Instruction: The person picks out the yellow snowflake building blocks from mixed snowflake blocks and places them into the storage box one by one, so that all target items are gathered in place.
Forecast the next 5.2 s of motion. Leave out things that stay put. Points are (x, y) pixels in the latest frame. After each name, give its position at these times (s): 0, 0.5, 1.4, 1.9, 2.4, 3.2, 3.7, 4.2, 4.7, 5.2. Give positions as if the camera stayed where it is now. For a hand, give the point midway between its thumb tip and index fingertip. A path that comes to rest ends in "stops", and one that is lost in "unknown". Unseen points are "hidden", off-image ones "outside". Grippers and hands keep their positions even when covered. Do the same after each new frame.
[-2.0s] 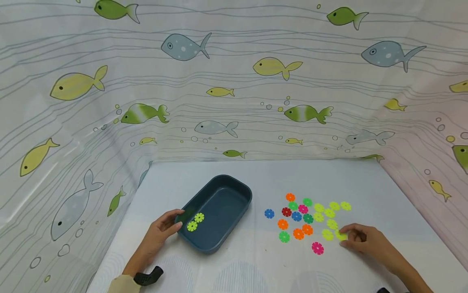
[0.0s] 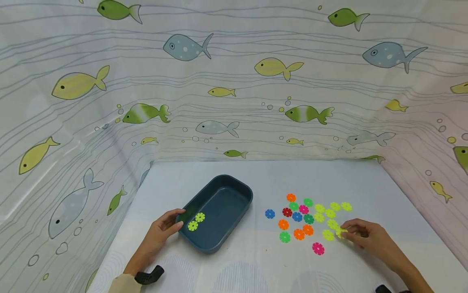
yellow snowflake block: (341, 232) (338, 227) (327, 218) (319, 213) (311, 211) (298, 205) (291, 203) (281, 201) (271, 199) (257, 198)
right hand: (339, 234) (335, 228) (326, 217) (316, 214) (311, 213) (297, 207) (290, 204) (279, 203) (269, 200) (255, 198)

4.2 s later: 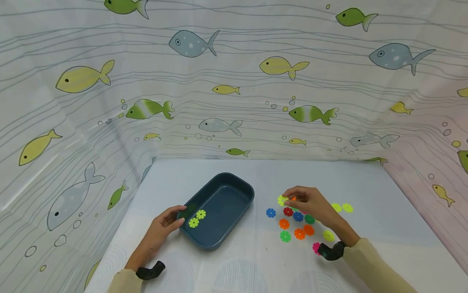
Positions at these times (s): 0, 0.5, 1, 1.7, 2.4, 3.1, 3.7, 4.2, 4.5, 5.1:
yellow snowflake block: (283, 200) (273, 199) (259, 197) (243, 199) (232, 201) (221, 200) (215, 202) (212, 201) stops
right hand: (281, 202) (271, 199) (257, 197) (240, 200) (228, 202) (216, 199) (210, 200) (207, 200) stops

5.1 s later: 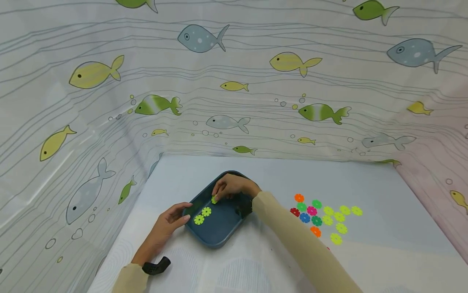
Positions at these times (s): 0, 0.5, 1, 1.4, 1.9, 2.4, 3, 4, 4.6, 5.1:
right hand: (209, 198) (210, 202) (209, 202) (205, 196) (212, 193) (230, 191) (252, 191) (295, 201) (325, 204) (344, 208)

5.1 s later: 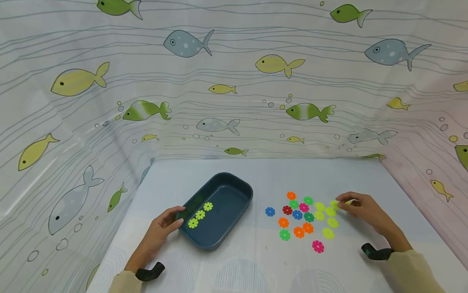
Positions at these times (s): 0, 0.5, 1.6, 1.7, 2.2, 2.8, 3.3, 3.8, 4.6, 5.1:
yellow snowflake block: (346, 205) (346, 205) (347, 205) (347, 204) (343, 200) (337, 196) (329, 192) (317, 192) (300, 189) (291, 187)
right hand: (334, 203) (342, 204) (345, 205) (345, 205) (343, 199) (338, 194) (329, 192) (315, 189) (299, 188) (290, 186)

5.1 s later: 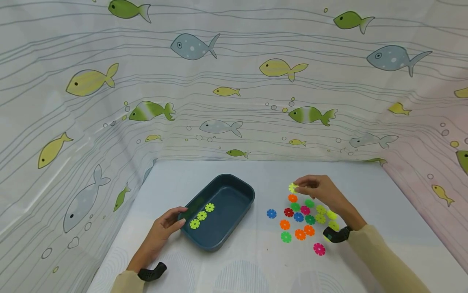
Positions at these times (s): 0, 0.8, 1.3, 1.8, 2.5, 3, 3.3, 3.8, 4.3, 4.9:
yellow snowflake block: (293, 188) (275, 186) (262, 187) (251, 187) (235, 188) (225, 190) (220, 189) (216, 189) (212, 189) (216, 196)
right hand: (292, 188) (272, 185) (259, 186) (248, 186) (231, 187) (221, 189) (216, 188) (211, 187) (207, 188) (210, 196)

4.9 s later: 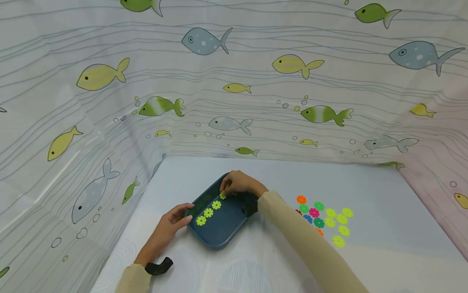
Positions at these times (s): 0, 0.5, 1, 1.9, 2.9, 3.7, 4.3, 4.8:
right hand: (217, 194) (217, 197) (215, 190) (243, 189) (280, 199) (318, 209) (340, 215) (345, 215)

